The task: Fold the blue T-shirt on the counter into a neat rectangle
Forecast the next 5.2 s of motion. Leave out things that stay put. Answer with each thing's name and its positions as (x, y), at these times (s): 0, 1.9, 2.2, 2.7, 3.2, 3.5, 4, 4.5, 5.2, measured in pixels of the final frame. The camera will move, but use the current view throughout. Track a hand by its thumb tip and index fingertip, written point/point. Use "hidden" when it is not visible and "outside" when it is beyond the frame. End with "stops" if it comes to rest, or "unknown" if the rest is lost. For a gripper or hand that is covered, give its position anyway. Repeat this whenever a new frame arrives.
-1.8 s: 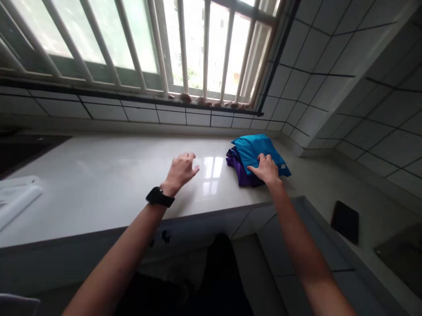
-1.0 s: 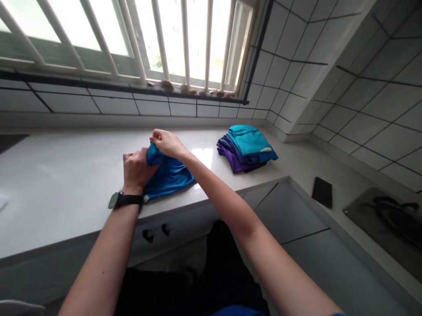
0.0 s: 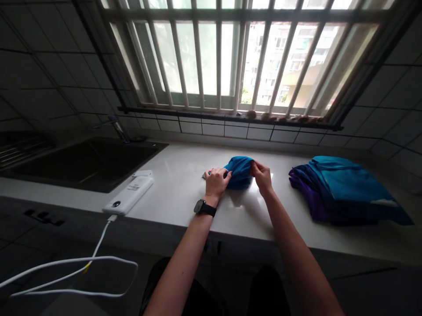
blue T-shirt with white print: (239, 172) (252, 190) (248, 197) (247, 188) (242, 187) (240, 185) (240, 191) (246, 188) (244, 176)
left hand: (230, 173)/(229, 176) (233, 185)/(229, 173) (225, 176)/(231, 174) (234, 180)/(229, 173) (228, 174)/(232, 175) (225, 172)/(230, 171) (229, 178)/(230, 176) (220, 169)/(222, 176) (213, 165)/(214, 166)

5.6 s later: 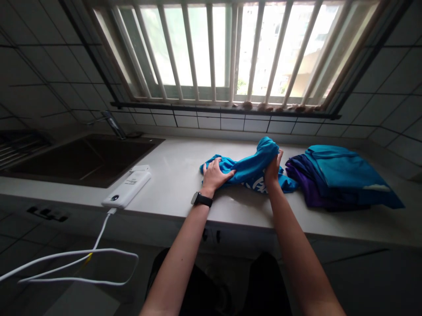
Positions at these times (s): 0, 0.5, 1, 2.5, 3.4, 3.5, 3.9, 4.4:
blue T-shirt with white print: (249, 169) (242, 166) (241, 172) (228, 198) (226, 215) (227, 214) (226, 209) (224, 203)
left hand: (231, 170)/(223, 162) (204, 157)/(206, 155) (232, 178)/(226, 170) (189, 142)/(185, 154) (242, 197)/(243, 179) (244, 204)/(243, 191) (245, 192)/(239, 178) (231, 185)/(223, 183)

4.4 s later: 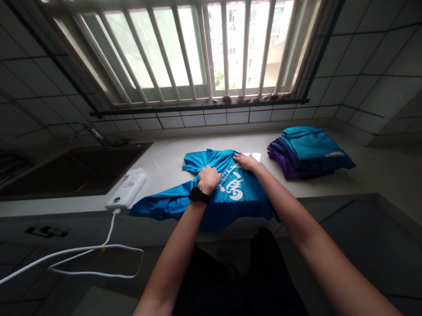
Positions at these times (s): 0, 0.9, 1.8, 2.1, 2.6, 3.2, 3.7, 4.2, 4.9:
blue T-shirt with white print: (218, 190) (227, 186) (226, 184) (225, 186) (222, 186) (226, 189) stops
left hand: (221, 173)/(214, 173) (217, 172)/(204, 166) (202, 164)/(193, 169) (188, 159)/(185, 160) (180, 161)/(169, 160) (207, 168)/(205, 162) (207, 171)/(205, 173) (203, 161)/(202, 163) (202, 165)/(201, 161)
right hand: (240, 164)/(230, 158) (243, 160)/(241, 153) (227, 161)/(223, 160) (233, 161)/(233, 156) (240, 151)/(239, 149) (229, 164)/(225, 155) (235, 164)/(232, 166) (235, 157)/(227, 159) (227, 164)/(223, 161)

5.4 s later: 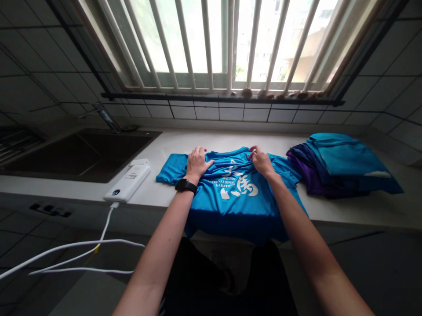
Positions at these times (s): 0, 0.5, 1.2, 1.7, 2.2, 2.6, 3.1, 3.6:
blue T-shirt with white print: (235, 191) (236, 192) (237, 194) (256, 219) (230, 214) (224, 185) (237, 187) (235, 185)
left hand: (213, 159)/(209, 155) (205, 161)/(213, 164) (214, 171)/(214, 175) (241, 197)/(233, 177) (215, 132)/(206, 150) (174, 96)/(176, 110) (184, 129)/(186, 127) unknown
right hand: (253, 153)/(245, 155) (252, 156)/(245, 148) (249, 159)/(250, 159) (271, 178)/(261, 174) (244, 175)/(242, 170) (249, 170)/(240, 158) (267, 147)/(266, 134) (266, 148)/(265, 146)

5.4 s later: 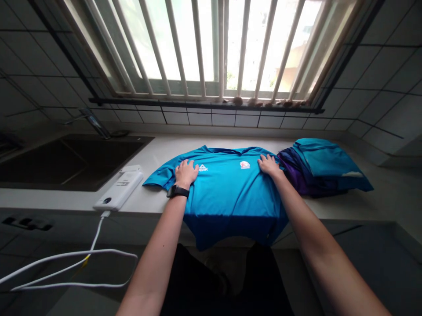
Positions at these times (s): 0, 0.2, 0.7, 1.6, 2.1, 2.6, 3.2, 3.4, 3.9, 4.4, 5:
blue T-shirt with white print: (228, 191) (226, 191) (224, 192) (221, 191) (211, 193) (215, 192) (218, 192) (219, 193) (219, 194) (217, 193) (213, 191)
left hand: (196, 165)/(194, 163) (194, 164)/(194, 163) (194, 165)/(193, 163) (179, 166)/(173, 167) (228, 184)/(231, 173) (220, 176)/(220, 168) (191, 170)/(190, 165) (191, 170)/(190, 165) (191, 170)/(190, 165) (191, 170)/(189, 165) (153, 182)/(145, 182)
right hand: (259, 159)/(260, 157) (248, 158)/(245, 155) (233, 160)/(236, 152) (267, 166)/(268, 163) (257, 169)/(254, 162) (276, 170)/(276, 167) (271, 166)/(274, 158) (271, 164)/(275, 153) (259, 171)/(254, 168) (232, 171)/(233, 163) (235, 170)/(233, 164)

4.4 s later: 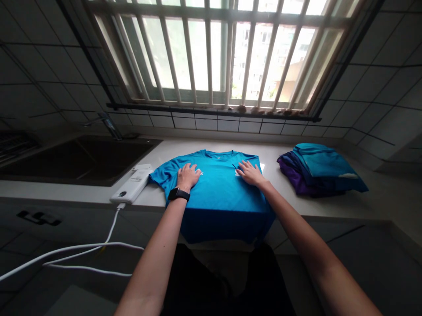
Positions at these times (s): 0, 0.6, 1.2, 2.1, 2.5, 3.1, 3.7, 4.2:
left hand: (198, 170)/(196, 166) (163, 179)/(155, 179) (153, 168)/(150, 162) (144, 162)/(137, 164) (169, 159)/(168, 153) (188, 175)/(185, 176) (201, 174)/(196, 179) unknown

